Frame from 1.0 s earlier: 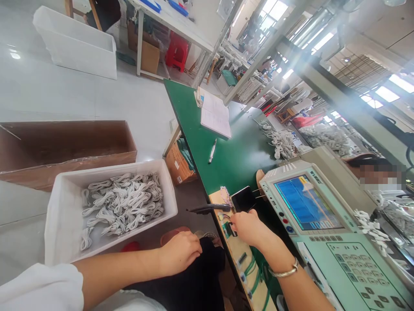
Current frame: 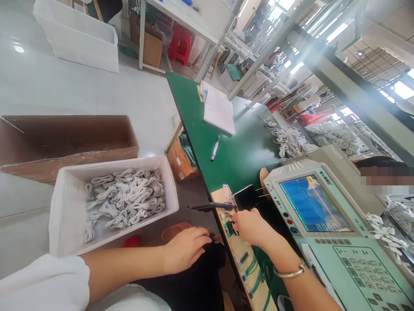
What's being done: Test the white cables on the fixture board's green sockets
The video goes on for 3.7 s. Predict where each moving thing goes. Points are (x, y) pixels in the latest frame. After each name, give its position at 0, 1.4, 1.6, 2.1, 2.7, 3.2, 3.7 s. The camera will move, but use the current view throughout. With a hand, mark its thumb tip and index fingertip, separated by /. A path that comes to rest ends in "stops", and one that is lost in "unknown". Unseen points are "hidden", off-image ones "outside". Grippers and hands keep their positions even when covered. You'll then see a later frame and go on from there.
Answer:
gray ribbon cable with black and green connector: hidden hidden hidden (239, 252) (233, 232) stops
left hand: (204, 251)/(213, 244) (207, 250)/(226, 233) (207, 251)/(227, 234) (213, 246)/(232, 234) (213, 247)/(231, 236) (218, 247)/(232, 235) (216, 249)/(231, 235)
right hand: (237, 222)/(237, 228) (234, 238)/(236, 235) (233, 237)/(236, 235) (243, 250)/(248, 252) (241, 226)/(240, 235) (236, 219)/(237, 230) (234, 220)/(233, 224)

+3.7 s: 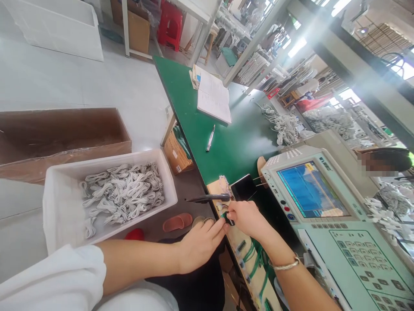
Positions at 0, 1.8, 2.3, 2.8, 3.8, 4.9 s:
gray ribbon cable with black and green connector: (230, 219) (288, 268) (279, 251) (274, 250) (282, 297) (277, 280)
left hand: (214, 240)/(229, 226) (249, 284)/(250, 278) (225, 229)/(244, 223) (230, 227)/(239, 226) outside outside

